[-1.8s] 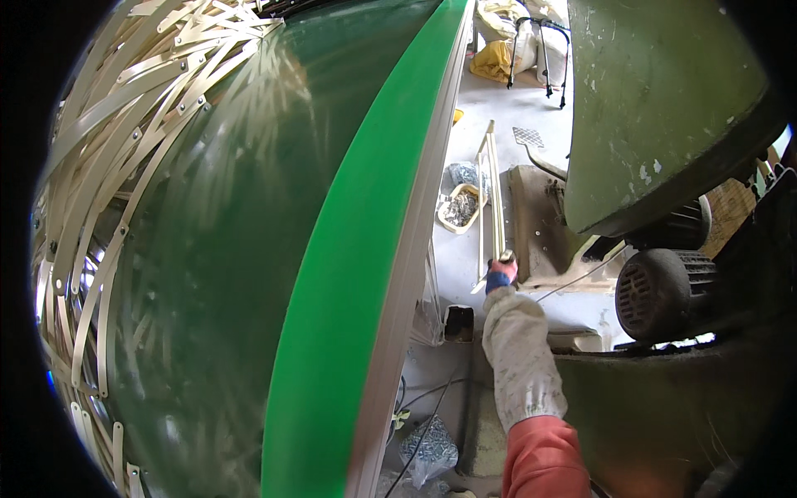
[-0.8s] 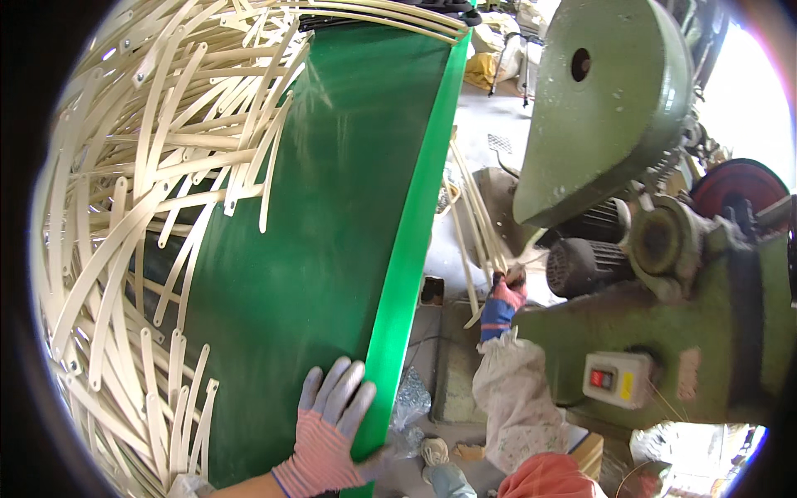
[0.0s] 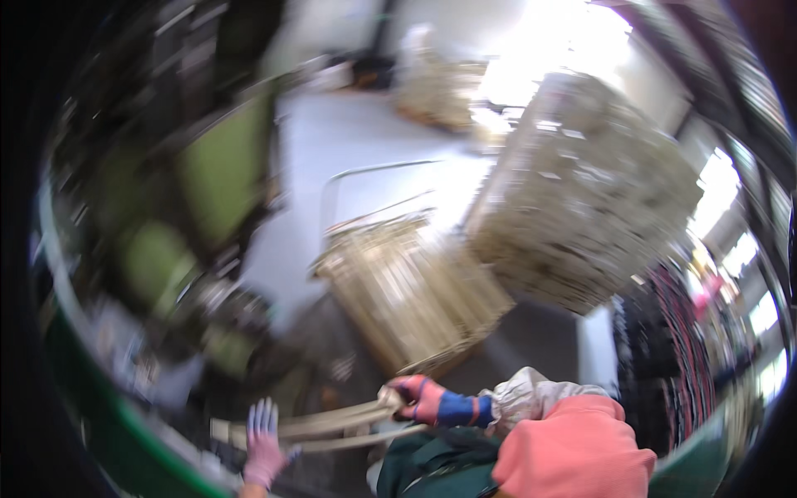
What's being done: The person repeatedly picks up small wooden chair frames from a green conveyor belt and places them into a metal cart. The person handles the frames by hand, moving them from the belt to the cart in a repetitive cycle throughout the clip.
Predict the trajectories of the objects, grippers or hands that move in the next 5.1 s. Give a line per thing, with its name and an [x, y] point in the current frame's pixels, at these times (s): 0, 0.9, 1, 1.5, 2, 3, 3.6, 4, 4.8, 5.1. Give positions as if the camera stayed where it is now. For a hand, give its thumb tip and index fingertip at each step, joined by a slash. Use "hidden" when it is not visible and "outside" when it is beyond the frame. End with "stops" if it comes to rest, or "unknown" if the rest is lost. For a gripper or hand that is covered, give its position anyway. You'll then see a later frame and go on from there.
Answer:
pale wooden chair frame: [326, 426] [459, 273] [464, 283] [458, 266] hidden hidden hidden hidden hidden hidden
left hand: [301, 450]/[273, 412] [464, 278]/[464, 289] [469, 278]/[467, 287] [460, 267]/[446, 264] [494, 305]/[482, 299] unknown
right hand: [387, 417]/[379, 403] [503, 336]/[502, 326] [504, 325]/[503, 323] [484, 290]/[488, 289] [480, 278]/[485, 278] unknown

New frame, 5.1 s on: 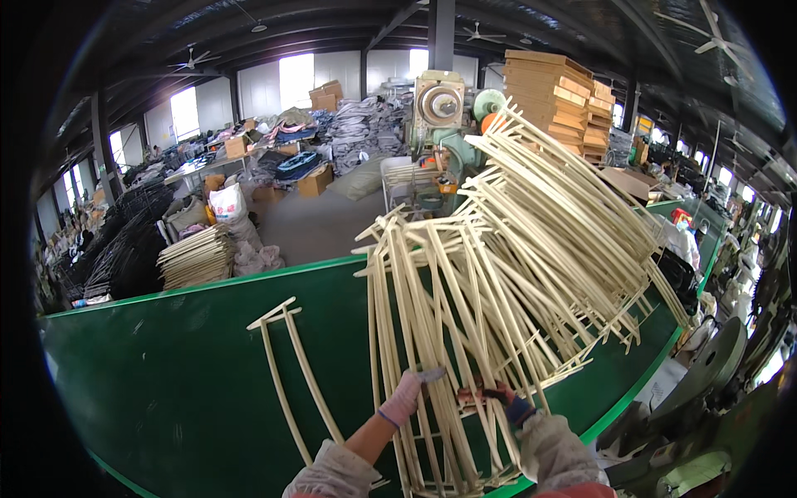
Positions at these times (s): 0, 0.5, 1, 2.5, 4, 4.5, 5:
large bundle of wooden chair frames: [433, 342] [442, 332] [556, 417] hidden hidden outside hidden
left hand: [443, 371]/[443, 368] [403, 431]/[409, 411] outside unknown
right hand: [483, 396]/[472, 380] [457, 446]/[455, 421] outside unknown

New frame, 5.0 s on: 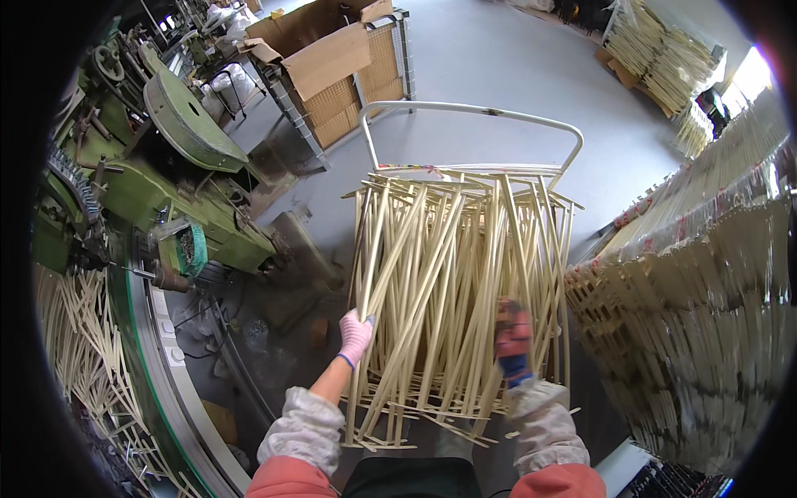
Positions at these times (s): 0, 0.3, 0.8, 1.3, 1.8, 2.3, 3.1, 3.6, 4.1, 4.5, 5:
pale wooden chair frame: hidden [555, 296] [569, 299] [571, 283] [589, 343] [602, 350] [537, 313] [532, 327] [532, 363] [538, 349] [513, 300]
left hand: [374, 318]/[367, 311] [378, 286]/[366, 275] [390, 313]/[373, 284] [488, 396]/[492, 378] [525, 373]/[521, 359] [530, 415]/[535, 376] [535, 286]/[509, 269] [490, 434]/[485, 427] [470, 479]/[465, 462] outside [478, 412]/[443, 381]
right hand: [501, 316]/[511, 302] [431, 298]/[443, 284] [544, 338]/[560, 329] [561, 305]/[581, 298] [604, 330]/[602, 327] [611, 354]/[616, 355] [551, 245]/[555, 239] [535, 345]/[543, 345] [551, 334]/[559, 334] [557, 339]/[565, 333] [519, 309]/[531, 309]

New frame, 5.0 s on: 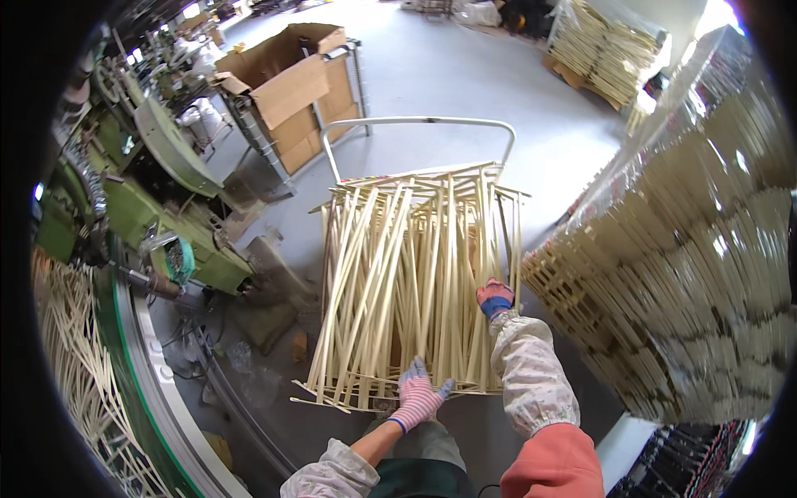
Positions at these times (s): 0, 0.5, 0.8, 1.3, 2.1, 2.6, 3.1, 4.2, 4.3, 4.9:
small bundle of wooden chair frames: hidden hidden hidden outside outside outside outside [308, 358] [355, 336] [370, 255]
left hand: [454, 384]/[417, 359] [314, 378]/[302, 377] [320, 384]/[298, 381] outside unknown
right hand: [479, 289]/[490, 288] [500, 295]/[507, 293] [439, 258]/[445, 244] [157, 480]/[143, 471] [170, 496]/[173, 493] [154, 487]/[150, 470] outside [367, 462]/[365, 423] [400, 412]/[395, 386] [380, 254]/[382, 257]

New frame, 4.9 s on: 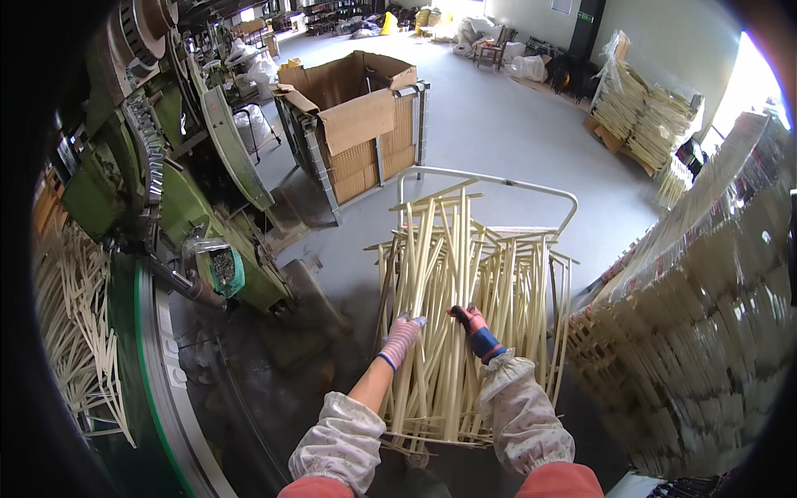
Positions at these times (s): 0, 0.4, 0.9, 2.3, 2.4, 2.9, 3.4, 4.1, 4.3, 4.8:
small bundle of wooden chair frames: [436, 305] [432, 314] [416, 315] [419, 316] [423, 310] [421, 302] [403, 315] [401, 303] stops
left hand: [423, 319]/[405, 318] [396, 304]/[405, 317] [381, 317]/[389, 317] [375, 315]/[389, 315] [393, 320]/[396, 306] [400, 318]/[395, 292] [378, 371]/[381, 354] [373, 373]/[370, 361] [373, 371]/[367, 363] [369, 397]/[368, 393]
right hand: [452, 307]/[450, 310] [465, 294]/[461, 298] [421, 306]/[440, 298] [403, 293]/[404, 276] [425, 291]/[430, 268] [428, 300]/[448, 281] [402, 324]/[417, 288] [386, 349]/[390, 330] [387, 342]/[388, 322] [382, 311]/[384, 301]

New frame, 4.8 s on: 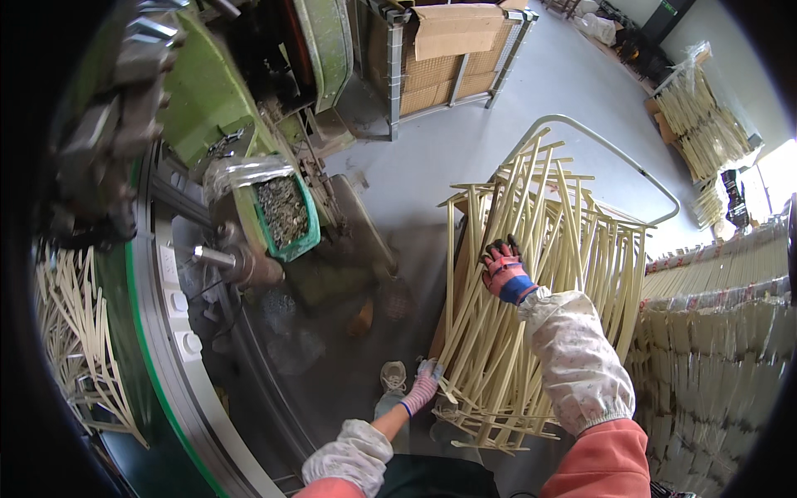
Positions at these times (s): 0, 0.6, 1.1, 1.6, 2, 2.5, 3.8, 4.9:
small bundle of wooden chair frames: [498, 261] [489, 269] [506, 273] [500, 269] [498, 265] [535, 257] stops
metal cart with white handle: [542, 286] [542, 286] [542, 286] [542, 286] [542, 286] [542, 286] [544, 265] [549, 202]
left hand: [438, 367]/[435, 361] [415, 372]/[427, 373] [460, 367]/[459, 357] [450, 399]/[451, 391] [459, 373]/[454, 356] [423, 361]/[434, 368] unknown
right hand: [483, 276]/[486, 263] [500, 251]/[506, 247] [472, 321]/[462, 311] [465, 346]/[464, 339] [445, 326]/[454, 313] [634, 396]/[641, 385] [588, 383]/[578, 380] [607, 322]/[597, 325]

